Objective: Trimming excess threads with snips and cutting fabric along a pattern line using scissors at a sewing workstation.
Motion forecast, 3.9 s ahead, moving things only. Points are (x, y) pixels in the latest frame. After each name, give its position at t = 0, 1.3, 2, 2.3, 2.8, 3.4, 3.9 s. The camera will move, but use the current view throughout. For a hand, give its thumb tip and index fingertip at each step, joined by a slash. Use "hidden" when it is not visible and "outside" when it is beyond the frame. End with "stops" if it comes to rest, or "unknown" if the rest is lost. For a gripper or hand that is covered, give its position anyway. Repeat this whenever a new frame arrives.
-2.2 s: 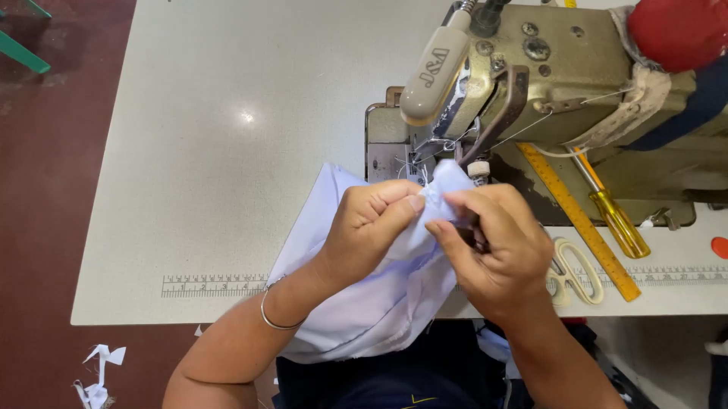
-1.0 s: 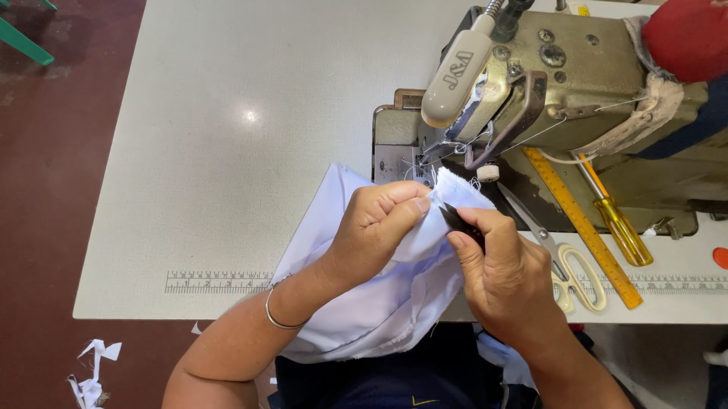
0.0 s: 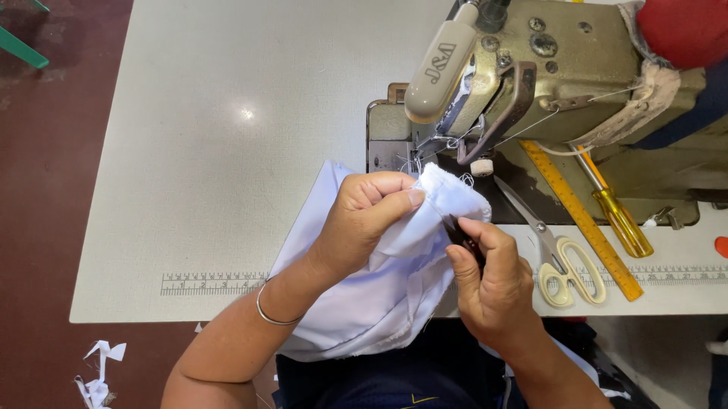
red thread snips with black blades: (466, 243) (462, 233) (447, 252) stops
left hand: (422, 194)/(399, 223) (424, 209)/(413, 230) (415, 196)/(425, 212) (414, 196)/(426, 209) (416, 197)/(429, 209) (421, 197)/(426, 209) (420, 199)/(423, 217)
right hand: (456, 252)/(470, 222) (447, 237)/(460, 210) (458, 236)/(443, 219) (456, 233)/(444, 216) (457, 233)/(445, 216) (451, 230)/(444, 212) (451, 228)/(448, 217)

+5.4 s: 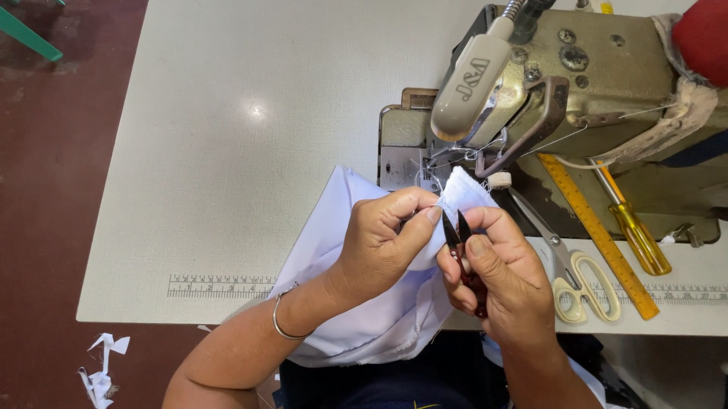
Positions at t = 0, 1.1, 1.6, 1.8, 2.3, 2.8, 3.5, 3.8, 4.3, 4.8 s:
white fabric garment: (383, 301) (383, 250) (402, 292) (393, 286) (384, 290) (386, 294) (388, 297) (389, 300) (389, 303) (387, 296)
red thread snips with black blades: (464, 259) (511, 269) (503, 243) (492, 260) (469, 234) (470, 235) (472, 231) (468, 226) (466, 222) (473, 228)
left hand: (435, 211)/(440, 225) (478, 298)/(461, 298) (465, 200)/(424, 230) (459, 195)/(434, 216) (441, 186)/(450, 210) (449, 198)/(459, 199) (449, 200)/(447, 213) (450, 206)/(446, 223) (449, 210)/(446, 229) (450, 204)/(457, 206)
right hand: (473, 239)/(459, 229) (485, 243)/(495, 242) (488, 244)/(489, 223) (482, 248)/(463, 232) (457, 222)/(443, 219) (457, 223)/(445, 226) (462, 224)/(455, 241) (465, 228)/(472, 240) (465, 227)/(470, 239) (465, 229)/(456, 237)

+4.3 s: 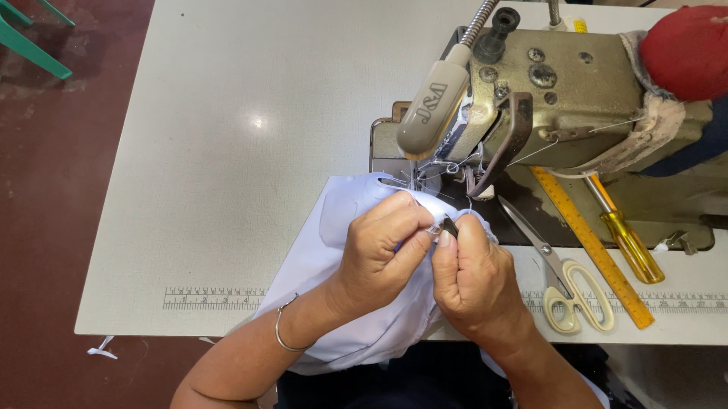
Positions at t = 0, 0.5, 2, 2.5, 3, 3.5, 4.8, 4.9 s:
red thread snips with black blades: (450, 233) (456, 240) (459, 243) (504, 268) (483, 259) (482, 235) (471, 246) (472, 245)
left hand: (429, 223)/(427, 241) (431, 216)/(438, 218) (432, 223)/(438, 225) (431, 231)/(437, 231) (435, 235)/(439, 239) (435, 238)/(442, 238) (438, 244)/(437, 248) (438, 244)/(435, 249)
right hand: (450, 239)/(455, 250) (447, 241)/(440, 249) (446, 242)/(438, 258) (462, 237)/(463, 227) (468, 230)/(464, 238) (490, 255)/(472, 215) (467, 261)/(471, 233) (465, 258)/(467, 236)

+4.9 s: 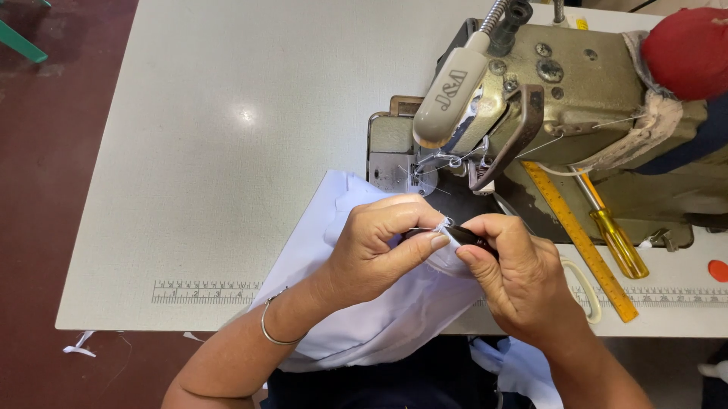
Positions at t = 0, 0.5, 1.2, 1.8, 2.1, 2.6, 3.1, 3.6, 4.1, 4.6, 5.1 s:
red thread snips with black blades: (473, 239) (479, 229) (473, 241) (489, 226) (490, 249) (557, 244) (516, 225) (503, 236) (502, 235) (488, 224) (509, 263)
left hand: (445, 235)/(440, 240) (447, 236)/(446, 237) (449, 238)/(447, 245) (448, 238)/(445, 240) (450, 241)/(450, 249) (433, 220)/(450, 221) (438, 236)/(444, 217) (433, 228)/(448, 233) (428, 225)/(448, 235) (448, 243)/(455, 249) (447, 231)/(449, 233)
right hand: (467, 251)/(469, 229) (476, 245)/(477, 216) (467, 253)/(470, 228) (489, 242)/(489, 211) (455, 238)/(465, 227) (529, 208)/(539, 210) (478, 218)/(473, 216) (471, 226)/(468, 218) (467, 223)/(466, 216) (450, 224)/(455, 213) (465, 231)/(473, 229)

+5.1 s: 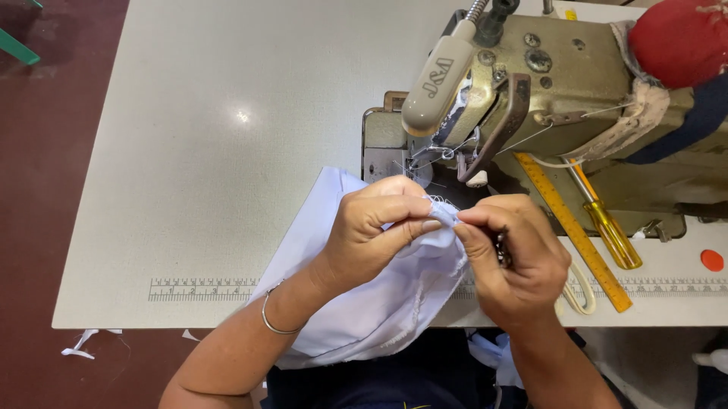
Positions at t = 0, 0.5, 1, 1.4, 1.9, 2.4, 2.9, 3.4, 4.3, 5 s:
red thread snips with black blades: (500, 248) (493, 229) (493, 244) (487, 235) (487, 241) (544, 231) (472, 238) (487, 234) (467, 229) (485, 230)
left hand: (439, 218)/(441, 220) (440, 220)/(452, 224) (440, 218)/(445, 216) (442, 222)/(453, 225) (442, 227)/(447, 224) (442, 220)/(451, 222) (444, 226)/(458, 229) (440, 219)/(449, 225) (443, 227)/(446, 234) (441, 222)/(452, 231)
right hand: (457, 217)/(464, 215) (468, 210)/(460, 229) (454, 215)/(458, 217) (465, 207)/(461, 226) (459, 221)/(461, 222) (519, 210)/(499, 236) (453, 212)/(454, 224) (478, 246)/(483, 217) (460, 244)/(469, 220) (480, 233)/(481, 215)

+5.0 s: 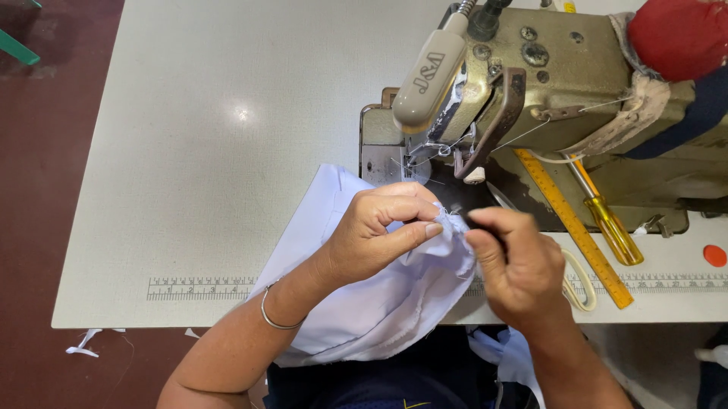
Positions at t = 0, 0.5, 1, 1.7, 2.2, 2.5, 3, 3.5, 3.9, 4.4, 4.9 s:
white fabric garment: (373, 290) (374, 287) (357, 302) (361, 370) (389, 377) (211, 386) (154, 317) (250, 218) (239, 229) (255, 226) (254, 214)
red thread snips with black blades: (485, 229) (489, 235) (513, 233) (481, 243) stops
left hand: (439, 222)/(450, 231) (439, 223)/(445, 231) (400, 191)/(390, 215) (401, 224)/(404, 234) unknown
right hand: (479, 233)/(480, 215) (454, 233)/(461, 209) (501, 236)/(519, 207) (435, 301)/(450, 255) (354, 381)/(348, 377) (342, 382)/(334, 377) (422, 330)/(416, 305) (422, 274)/(425, 251) (399, 321)/(408, 297) (463, 298)/(464, 298) (460, 292)/(459, 273)

